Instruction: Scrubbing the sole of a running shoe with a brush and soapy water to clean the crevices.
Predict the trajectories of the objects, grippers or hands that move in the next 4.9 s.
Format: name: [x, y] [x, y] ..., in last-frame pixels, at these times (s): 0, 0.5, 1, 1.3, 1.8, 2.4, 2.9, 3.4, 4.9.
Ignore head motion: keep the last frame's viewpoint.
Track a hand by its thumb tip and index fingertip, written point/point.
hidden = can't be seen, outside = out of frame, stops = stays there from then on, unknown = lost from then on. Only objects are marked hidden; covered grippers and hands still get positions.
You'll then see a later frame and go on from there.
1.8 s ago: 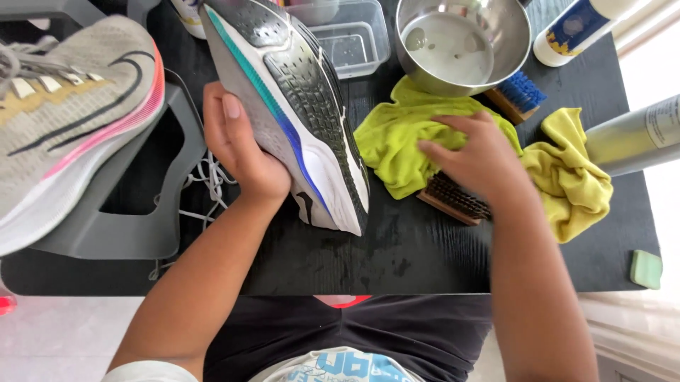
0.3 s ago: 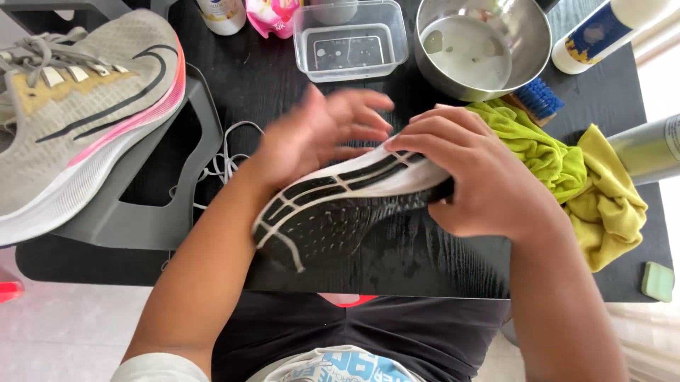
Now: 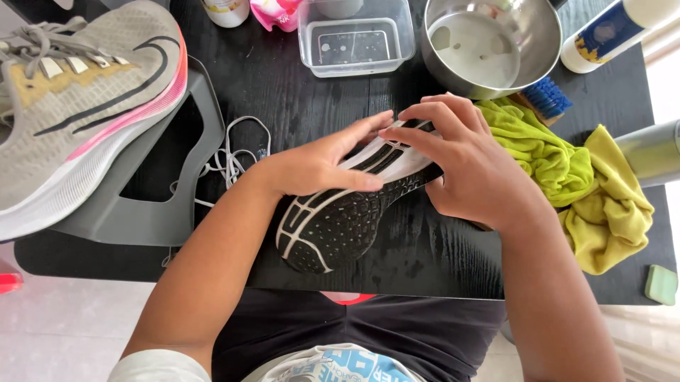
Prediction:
running shoe with black and white sole: [356, 196] [368, 188] [368, 195] [365, 195] [363, 192] [368, 188] stops
wooden brush with dark bristles: [471, 204] [471, 204] [509, 185] [578, 47] [487, 23] [484, 43] [485, 42] [482, 40] [480, 39]
left hand: [382, 182]/[390, 113] [375, 160]/[384, 112] [384, 165]/[393, 123] [383, 157]/[393, 112] [380, 153]/[393, 110] [384, 153]/[395, 111] stops
right hand: [440, 174]/[386, 136] [472, 234]/[503, 194] [514, 191]/[531, 178] [612, 50]/[589, 26] [474, 14]/[485, 17] [465, 52]/[483, 38] [463, 51]/[481, 40] [472, 47]/[486, 37] [464, 47]/[478, 29]

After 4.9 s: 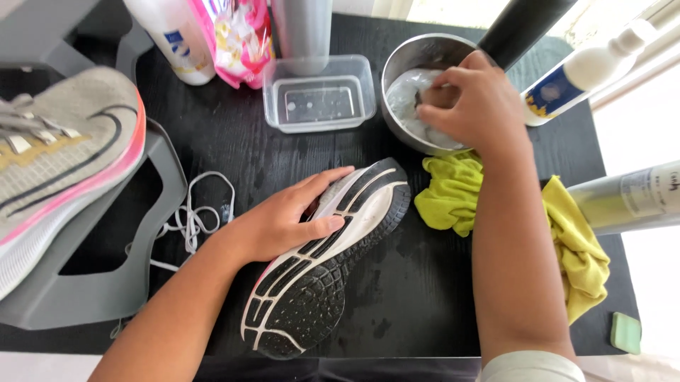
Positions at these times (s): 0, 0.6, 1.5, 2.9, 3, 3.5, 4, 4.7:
wooden brush with dark bristles: [436, 99] [433, 101] [435, 102] [459, 61] [472, 49] [458, 51] [450, 73] [485, 43]
right hand: [420, 108]/[433, 90] [418, 109]/[431, 95] [418, 115]/[428, 95] [451, 61]/[461, 57] [484, 43]/[481, 20] [460, 42]/[473, 65] [449, 59]/[460, 67] [466, 40]/[482, 13]

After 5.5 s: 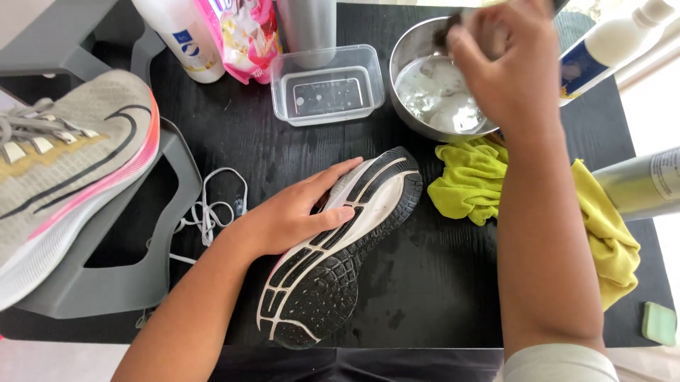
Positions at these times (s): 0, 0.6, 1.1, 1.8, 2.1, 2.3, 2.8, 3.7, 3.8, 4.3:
wooden brush with dark bristles: [467, 32] [534, 13] [529, 17] [461, 57] [486, 40] [508, 25] [516, 27] [461, 63] [458, 61] [503, 25]
right hand: [458, 35]/[492, 56] outside [496, 8]/[516, 10] [456, 53]/[463, 54] [572, 9]/outside outside/[513, 5] outside/[519, 1] [437, 64]/[450, 63] [436, 67]/[454, 60] [512, 4]/outside

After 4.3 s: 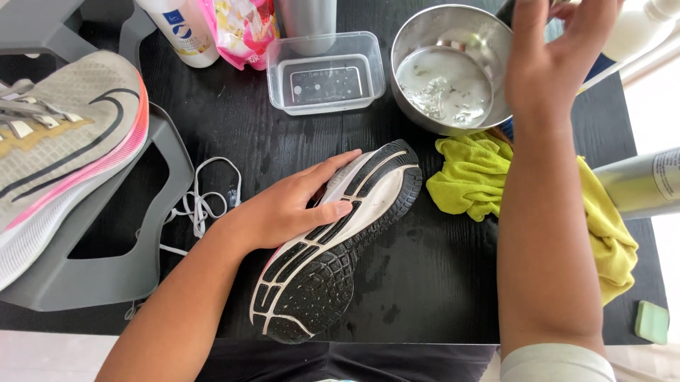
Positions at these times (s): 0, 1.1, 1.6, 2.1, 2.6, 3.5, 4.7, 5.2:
running shoe with black and white sole: [334, 240] [319, 241] [302, 241] [289, 247] stops
wooden brush with dark bristles: [512, 11] [500, 12] [482, 4] [315, 80] [311, 76] [316, 76] [312, 82] [310, 68]
left hand: [348, 205]/[359, 151] [330, 205]/[341, 149] [319, 210]/[326, 148] [315, 219]/[325, 154] [318, 220]/[326, 152] [322, 220]/[331, 153] stops
right hand: outside outside/[500, 26] outside [325, 88]/[312, 62] [319, 87]/[310, 63] [326, 87]/[317, 64] [323, 90]/[317, 67] [318, 80]/[313, 56]

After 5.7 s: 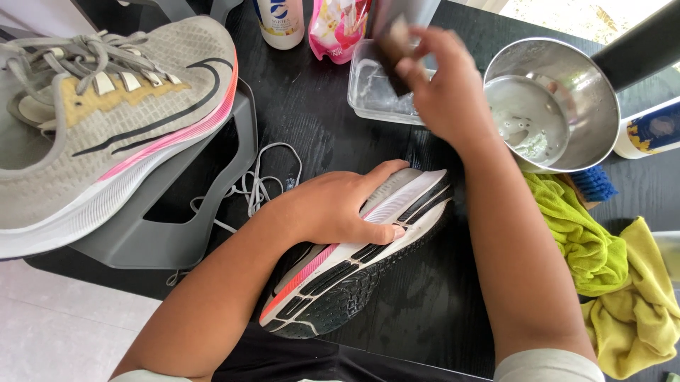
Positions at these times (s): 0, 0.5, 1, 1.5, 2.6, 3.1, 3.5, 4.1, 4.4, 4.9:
wooden brush with dark bristles: [396, 53] [444, 17] [443, 19] [432, 48] [461, 20] [424, 47] [443, 25] [467, 4] [435, 33] [493, 7]
right hand: [406, 67]/[411, 38] [449, 36]/outside [456, 52]/[463, 17] [444, 66]/[446, 29] [463, 39]/[474, 18] [444, 61]/[448, 38] [458, 41]/[471, 25] [475, 30]/[490, 15] [461, 53]/[462, 19] [500, 34]/outside

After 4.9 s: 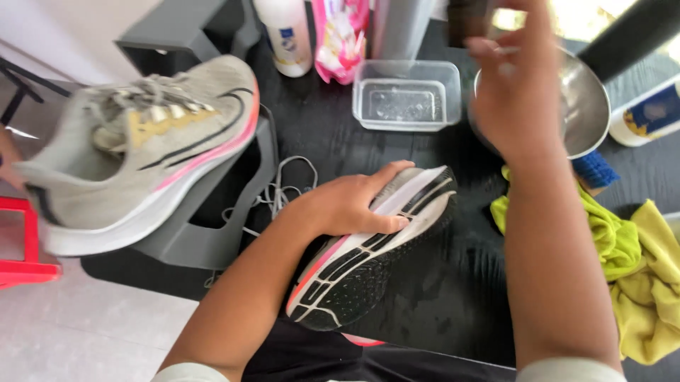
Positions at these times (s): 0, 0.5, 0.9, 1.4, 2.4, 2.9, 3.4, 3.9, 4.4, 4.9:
wooden brush with dark bristles: [471, 21] [629, 118] [468, 193] [419, 225] [421, 234] [426, 225] [450, 201] [467, 192] [428, 221] [424, 231]
left hand: [402, 224]/[414, 164] [403, 217]/[414, 161] [406, 182]/[414, 169] [402, 174]/[404, 174] [400, 174]/[399, 175] stops
right hand: [480, 43]/[497, 10] [618, 134]/[649, 112] [485, 205]/[491, 177] [422, 245]/[408, 214] [399, 253]/[422, 208] [408, 242]/[426, 196] [429, 216]/[448, 182] [439, 216]/[458, 177] [404, 256]/[421, 203] [409, 257]/[437, 217]

